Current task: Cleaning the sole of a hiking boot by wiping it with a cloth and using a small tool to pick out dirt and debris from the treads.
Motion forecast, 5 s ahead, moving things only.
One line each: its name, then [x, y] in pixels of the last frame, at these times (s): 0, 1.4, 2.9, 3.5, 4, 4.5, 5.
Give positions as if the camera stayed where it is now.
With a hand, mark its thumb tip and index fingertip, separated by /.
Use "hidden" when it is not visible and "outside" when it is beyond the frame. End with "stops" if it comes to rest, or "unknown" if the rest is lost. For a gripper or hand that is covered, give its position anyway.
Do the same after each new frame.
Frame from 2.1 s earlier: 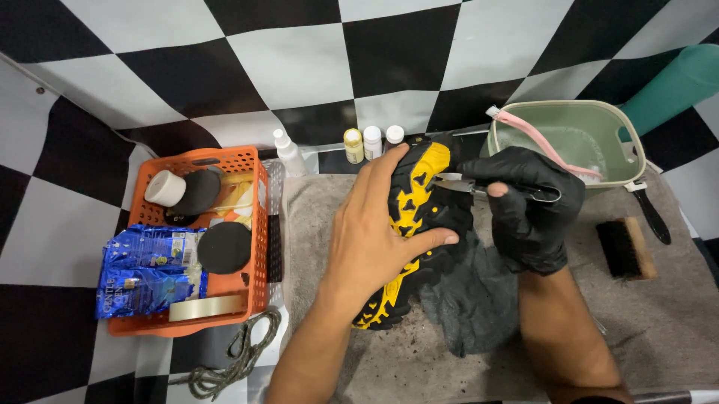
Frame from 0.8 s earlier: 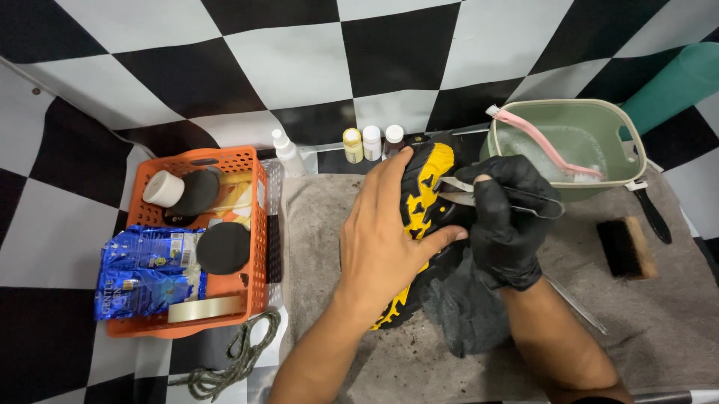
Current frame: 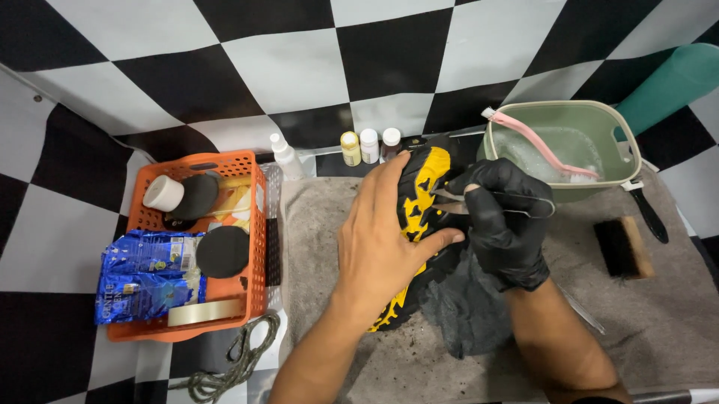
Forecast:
metal tweezer-like snips: [492, 203] [490, 204] [486, 204] [488, 218] [473, 220] [476, 221] [508, 208]
left hand: [460, 234]/[403, 156] [461, 235]/[405, 155] [456, 234]/[401, 153] [457, 231]/[397, 152] stops
right hand: [476, 184]/[464, 182] [468, 184]/[456, 186] [467, 187]/[458, 192] [472, 195]/[469, 206] [455, 198]/[456, 205] [463, 196]/[458, 205] [496, 180]/[482, 190]

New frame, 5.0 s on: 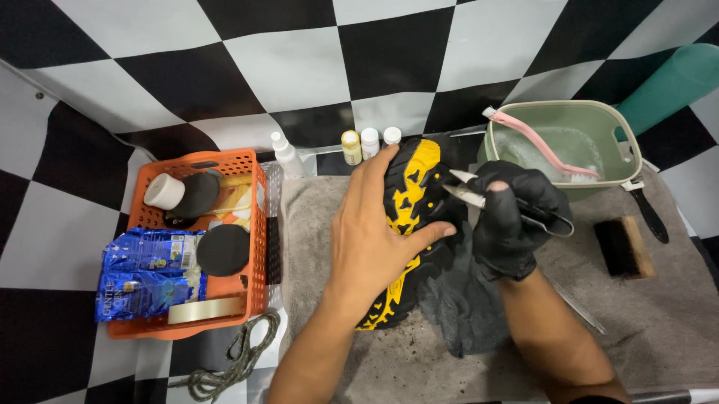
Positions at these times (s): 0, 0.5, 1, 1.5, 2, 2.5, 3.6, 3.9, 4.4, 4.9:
black and yellow hiking boot: [404, 230] [395, 228] [395, 229] [394, 227] [393, 227] [391, 227] [396, 228] [396, 229] [393, 229] [388, 224]
metal tweezer-like snips: [508, 206] [474, 224] [450, 234] [446, 231] [446, 237] [462, 229] [461, 219] [452, 231] [449, 234] [465, 227]
left hand: [453, 226]/[394, 147] [435, 232]/[386, 137] [436, 219]/[382, 139] [439, 214]/[382, 138] [437, 217]/[378, 138] [439, 219]/[378, 139] [433, 221]/[383, 139] [440, 213]/[382, 140] [438, 218]/[379, 139] [425, 221]/[368, 134]
right hand: [496, 178]/[482, 188] [451, 202]/[445, 215] [423, 220]/[427, 224] [428, 216]/[429, 208] [423, 219]/[421, 219] [447, 210]/[437, 221] [442, 194]/[438, 199] [428, 211]/[431, 218] [424, 221]/[424, 221] [439, 216]/[434, 214]

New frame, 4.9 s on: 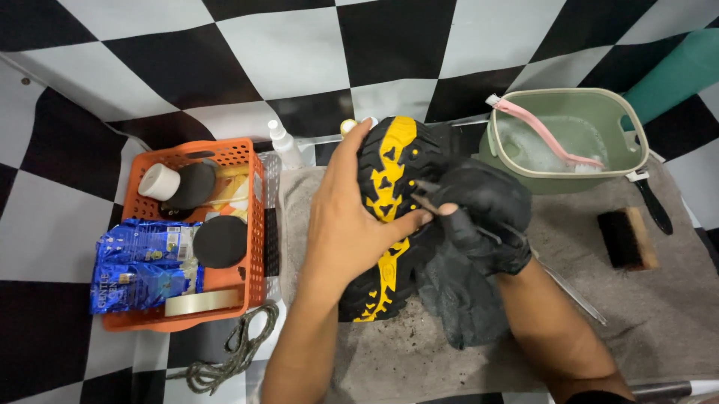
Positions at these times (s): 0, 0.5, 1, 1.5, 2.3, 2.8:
black and yellow hiking boot: [389, 217] [367, 211] [368, 213] [376, 216] [367, 212] [365, 213]
metal tweezer-like snips: [469, 219] [430, 221] [424, 220] [429, 226] [424, 229] [435, 228]
left hand: [427, 213]/[369, 123] [346, 175]/[330, 114] [350, 166]/[332, 119] [358, 169]/[335, 121] [343, 161]/[318, 116] [340, 160]/[313, 115]
right hand: [442, 207]/[436, 206] [408, 209]/[404, 199] [404, 206]/[397, 196] [407, 208]/[398, 206] [392, 213]/[385, 200] [406, 209]/[399, 196]

